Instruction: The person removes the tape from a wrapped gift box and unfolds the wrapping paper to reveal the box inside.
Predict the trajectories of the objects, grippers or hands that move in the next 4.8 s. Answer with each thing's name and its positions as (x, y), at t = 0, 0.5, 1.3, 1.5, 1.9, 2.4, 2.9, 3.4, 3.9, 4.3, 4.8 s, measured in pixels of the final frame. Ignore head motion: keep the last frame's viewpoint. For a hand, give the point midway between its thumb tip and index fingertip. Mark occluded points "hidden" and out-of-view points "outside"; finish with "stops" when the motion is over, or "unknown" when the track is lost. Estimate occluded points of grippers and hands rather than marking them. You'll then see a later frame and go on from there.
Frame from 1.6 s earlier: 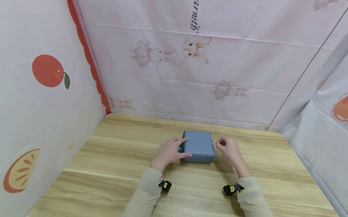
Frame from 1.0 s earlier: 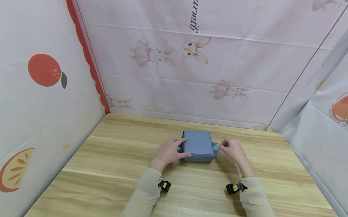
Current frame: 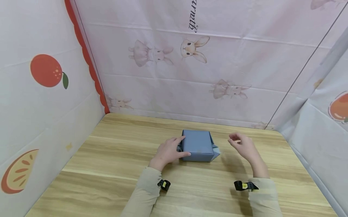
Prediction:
light blue wrapping paper: (198, 146) (197, 146) (197, 145) (197, 145) (197, 144) (197, 145) (198, 143) (198, 142) (199, 138) stops
right hand: (227, 137) (209, 143) (205, 145) (205, 144) (206, 144) (208, 137) (209, 128) (207, 121) (206, 118) (203, 121) (201, 127)

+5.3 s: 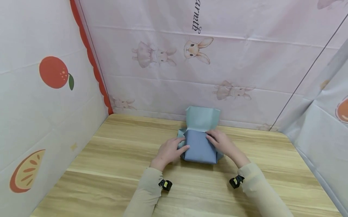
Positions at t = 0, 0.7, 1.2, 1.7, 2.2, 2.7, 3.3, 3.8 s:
light blue wrapping paper: (201, 140) (200, 154) (202, 164) (202, 167) (200, 168) (199, 168) (199, 171) (199, 172)
left hand: (185, 142) (183, 137) (189, 147) (188, 169) (183, 185) (184, 179) (184, 186) unknown
right hand: (203, 134) (208, 150) (216, 168) (219, 181) (214, 190) (202, 184) (211, 190) (219, 192)

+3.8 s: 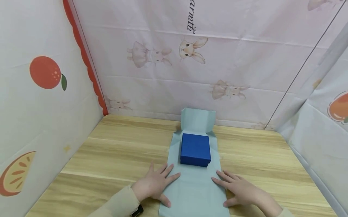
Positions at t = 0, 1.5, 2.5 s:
right hand: (214, 191) (205, 131) (206, 136)

